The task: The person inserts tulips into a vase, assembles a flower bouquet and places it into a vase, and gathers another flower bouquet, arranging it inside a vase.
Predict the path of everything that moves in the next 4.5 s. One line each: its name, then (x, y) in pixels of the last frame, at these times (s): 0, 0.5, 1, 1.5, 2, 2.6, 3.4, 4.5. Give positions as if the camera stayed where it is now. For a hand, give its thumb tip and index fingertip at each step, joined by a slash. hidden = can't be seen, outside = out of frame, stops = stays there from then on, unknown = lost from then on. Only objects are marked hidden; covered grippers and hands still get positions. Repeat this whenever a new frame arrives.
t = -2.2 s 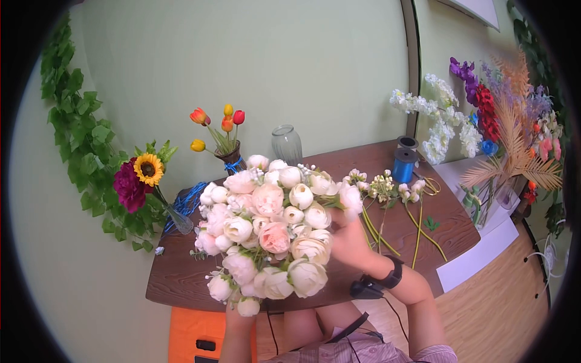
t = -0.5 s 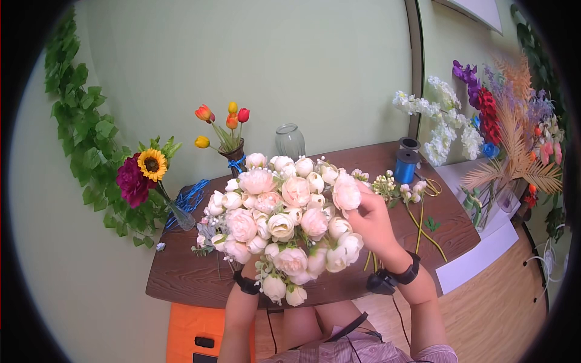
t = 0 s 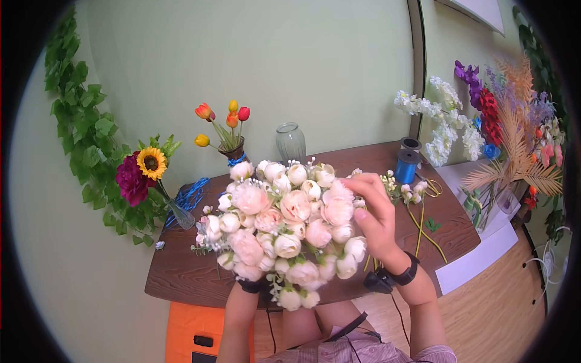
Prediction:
pink and white peony bouquet: (283, 229) (295, 240) (291, 244) (295, 253) (309, 262) (308, 264) (320, 261) (321, 264)
pale pink peony stem: (423, 202) (423, 202) (421, 204) (423, 202) (422, 154) (353, 199) (359, 205) (350, 217)
left hand: (274, 249)/(273, 240) (286, 213)/(286, 205) (255, 294)/(261, 282) (253, 274)/(258, 260) (259, 278)/(266, 266) (261, 275)/(271, 263) (279, 266)/(283, 248) (241, 341)/(244, 329)
right hand: (353, 213)/(346, 182) (347, 220)/(329, 185) (416, 184)/(415, 183) (424, 203)/(426, 208) (411, 168)/(410, 167) (333, 223)/(327, 208) (349, 217)/(341, 211) (344, 229)/(335, 224)

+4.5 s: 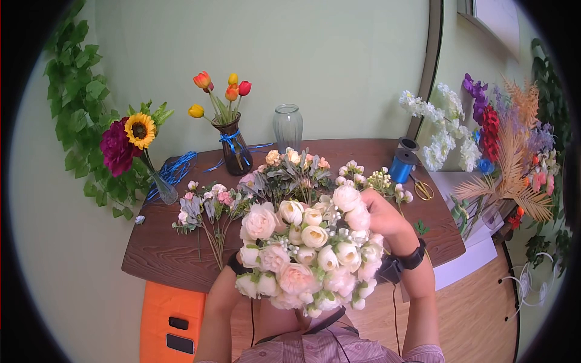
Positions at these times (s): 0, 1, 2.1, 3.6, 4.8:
pink and white peony bouquet: (309, 254) (307, 250) hidden (303, 280) (312, 268)
pale pink peony stem: (352, 211) (355, 197) (355, 197) (470, 237) (450, 268)
left hand: (222, 330)/(224, 317) (249, 297)/(255, 284) unknown
right hand: (345, 223)/(336, 216) (351, 209)/(337, 183) (348, 216)/(338, 174) (470, 244)/(461, 247) (448, 273)/(436, 276)

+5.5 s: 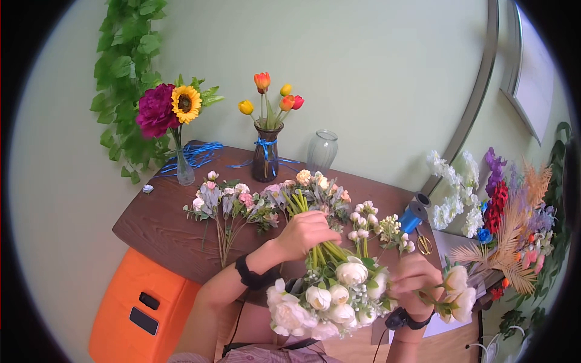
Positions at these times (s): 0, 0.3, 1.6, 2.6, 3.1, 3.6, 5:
pink and white peony bouquet: (327, 290) (322, 294) (312, 284) (317, 250) (288, 199) (239, 172) (317, 258)
pale pink peony stem: (431, 294) (425, 269) (369, 250) (367, 206) hidden hidden hidden
cream berry sprig: (388, 234) (388, 234) (388, 234) (388, 234) (389, 234) (391, 234) (404, 187)
left hand: (331, 243)/(337, 238) (331, 242)/(337, 241) (283, 274)/(276, 272) (258, 270)/(252, 273) (255, 256)/(249, 263) (276, 188)/(269, 198) (270, 239)/(270, 237)
right hand: (400, 285)/(392, 287) (389, 277)/(380, 269) (361, 259)/(354, 244) (356, 230)/(352, 212) (389, 205)/(382, 191) (402, 227)/(396, 223) (386, 202)/(382, 199)

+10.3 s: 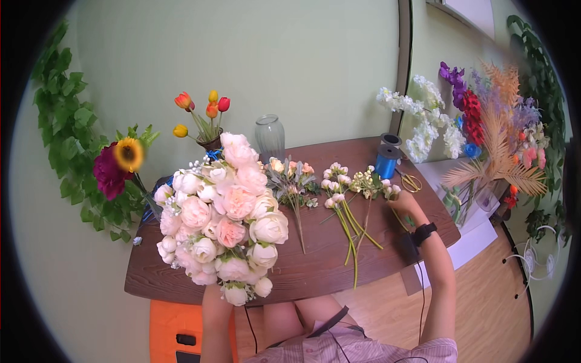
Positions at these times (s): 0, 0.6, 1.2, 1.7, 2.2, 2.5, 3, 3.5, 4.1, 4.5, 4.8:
pink and white peony bouquet: (222, 220) (268, 242) (296, 253) (294, 252) (287, 256) (287, 252) (253, 231) (245, 228) (258, 228) (270, 239) (270, 240)
pale pink peony stem: (392, 203) (407, 162) (360, 217) (356, 224) (349, 232) (350, 228) hidden hidden hidden hidden hidden
pale pink peony stem: (337, 176) (337, 176) (337, 176) (337, 176) (337, 176) (337, 176) (337, 176) (339, 181) (348, 151) (341, 140) (343, 138)
left hand: (232, 281)/(227, 274) (238, 259)/(233, 252) (250, 261)/(248, 250) (242, 285)/(241, 268) (240, 284)/(241, 271) (247, 285)/(243, 270) (246, 286)/(243, 272) (247, 289)/(245, 277) (248, 286)/(246, 276) (242, 283)/(241, 272) (234, 276)/(239, 265)
right hand: (390, 202)/(396, 201) (400, 167)/(403, 166) (342, 240)/(337, 231) unknown

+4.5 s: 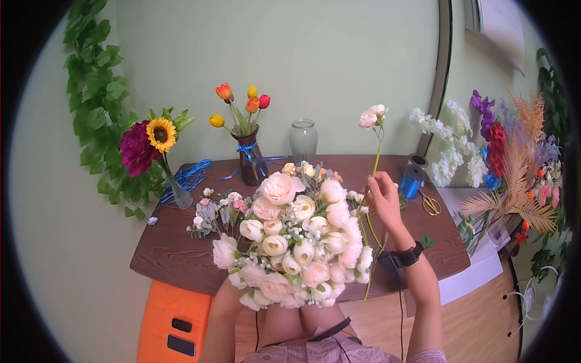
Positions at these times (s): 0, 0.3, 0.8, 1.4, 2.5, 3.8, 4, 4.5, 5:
pink and white peony bouquet: (292, 240) (295, 241) (303, 250) (300, 256) (315, 252) (307, 242) (306, 243) (309, 235) (341, 222)
pale pink peony stem: (378, 154) (381, 153) (361, 171) (324, 206) hidden (323, 175) hidden hidden hidden
left hand: (258, 279)/(258, 268) (254, 271)/(259, 261) (252, 272)/(257, 260) (253, 279)/(255, 266) (262, 278)/(266, 264) (288, 210)/(295, 199) (254, 280)/(263, 264) (296, 227)/(304, 208) (312, 250)/(319, 226)
right hand: (370, 181)/(369, 179) (370, 174)/(367, 180) (346, 187)/(342, 179) (339, 203)/(328, 194) unknown

